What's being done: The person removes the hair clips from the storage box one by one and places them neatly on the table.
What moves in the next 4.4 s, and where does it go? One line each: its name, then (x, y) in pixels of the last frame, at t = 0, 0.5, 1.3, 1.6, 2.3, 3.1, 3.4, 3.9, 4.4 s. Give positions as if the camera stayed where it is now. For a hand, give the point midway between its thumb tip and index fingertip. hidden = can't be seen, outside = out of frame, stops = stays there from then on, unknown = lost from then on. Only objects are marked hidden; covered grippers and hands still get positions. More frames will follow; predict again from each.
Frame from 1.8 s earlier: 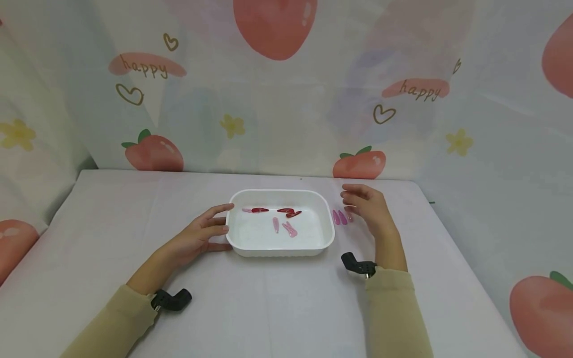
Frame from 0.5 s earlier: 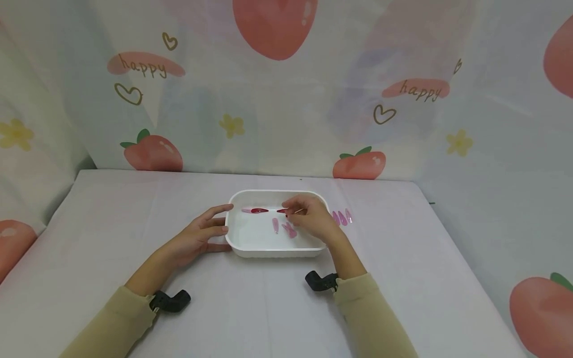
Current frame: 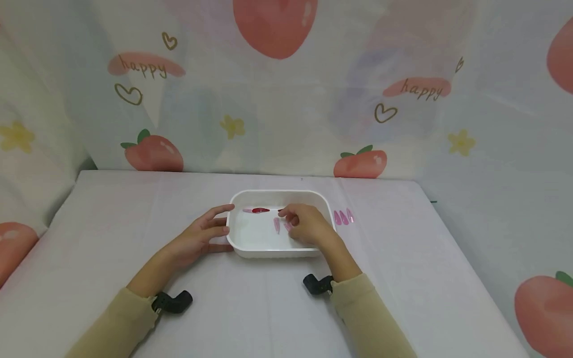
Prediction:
pink hair clip: hidden hidden (289, 211) (297, 209) (316, 200) (348, 195) (353, 197) (359, 205) (356, 214)
right hand: (296, 224) (292, 221) (297, 207) (304, 203) (324, 195) (355, 189) (361, 191) (368, 200) (366, 207)

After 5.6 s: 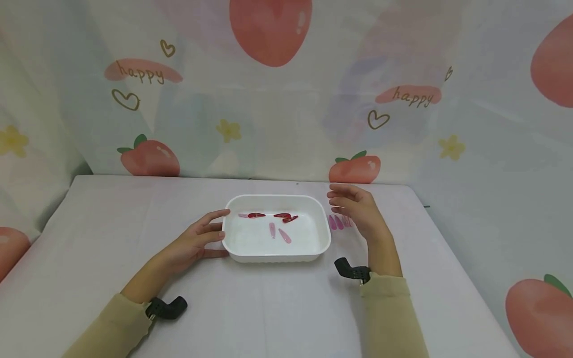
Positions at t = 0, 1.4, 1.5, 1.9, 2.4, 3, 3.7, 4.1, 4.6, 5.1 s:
pink hair clip: (285, 236) (285, 236) (285, 236) (283, 233) (285, 230) (286, 219) (307, 202) (319, 198) (328, 197) (344, 197)
right hand: (341, 192) (292, 219) (291, 221) (291, 230) (293, 230) (292, 216) (315, 198) (326, 193) (336, 191) (351, 190)

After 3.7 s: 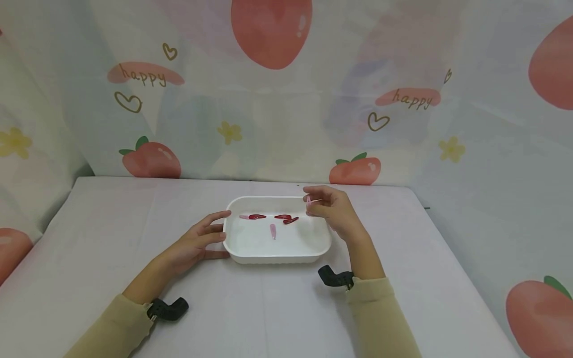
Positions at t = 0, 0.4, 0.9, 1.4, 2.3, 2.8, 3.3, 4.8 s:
pink hair clip: (308, 203) (319, 199) (328, 198) (344, 198) (356, 213) (356, 218) stops
right hand: (315, 199) (326, 195) (337, 192) (351, 192) (364, 205) (364, 210) (366, 213) (302, 203)

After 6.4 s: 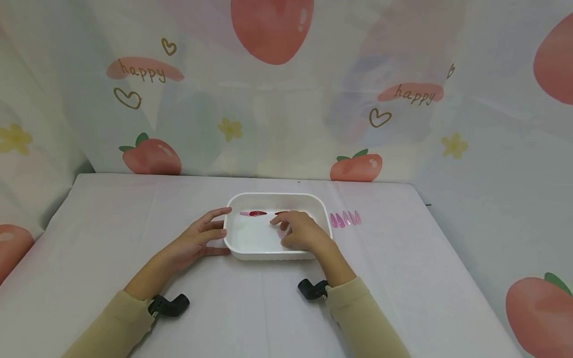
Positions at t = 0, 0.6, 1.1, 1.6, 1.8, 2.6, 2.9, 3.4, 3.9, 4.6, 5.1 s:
pink hair clip: (279, 226) (284, 224) (283, 219) (283, 212) (284, 210) (293, 206) (302, 204) (313, 201) (320, 197) (337, 201) (357, 199)
right hand: (289, 233) (289, 226) (292, 218) (289, 209) (292, 208) (301, 204) (310, 199) (321, 195) (327, 192) (346, 194) (365, 191)

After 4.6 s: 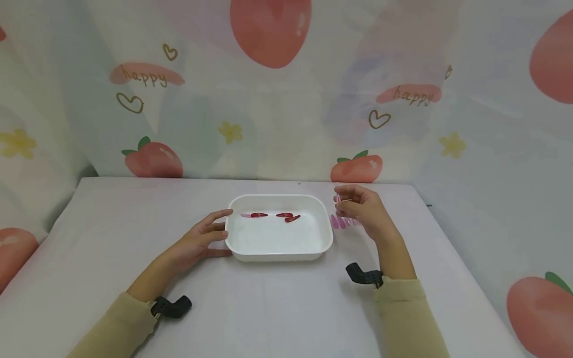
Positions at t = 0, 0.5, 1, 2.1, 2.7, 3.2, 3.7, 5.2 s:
pink hair clip: (338, 202) (357, 199) (364, 203) (366, 217) stops
right hand: (346, 195) (365, 192) (373, 194) (375, 212) (374, 204) (344, 195) (317, 190) (293, 215)

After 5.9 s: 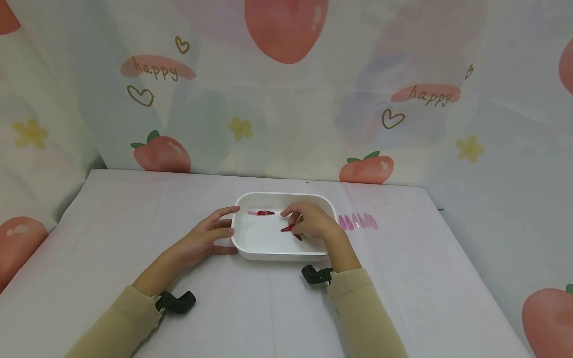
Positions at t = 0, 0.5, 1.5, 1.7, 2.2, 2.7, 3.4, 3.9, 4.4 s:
red hair clip: (297, 234) (288, 220) (289, 206) (293, 204) (306, 199) (333, 205) (367, 207) (373, 209) (379, 213)
right hand: (298, 223) (296, 213) (299, 203) (301, 202) (313, 197) (340, 201) (373, 201) (379, 201) (387, 205)

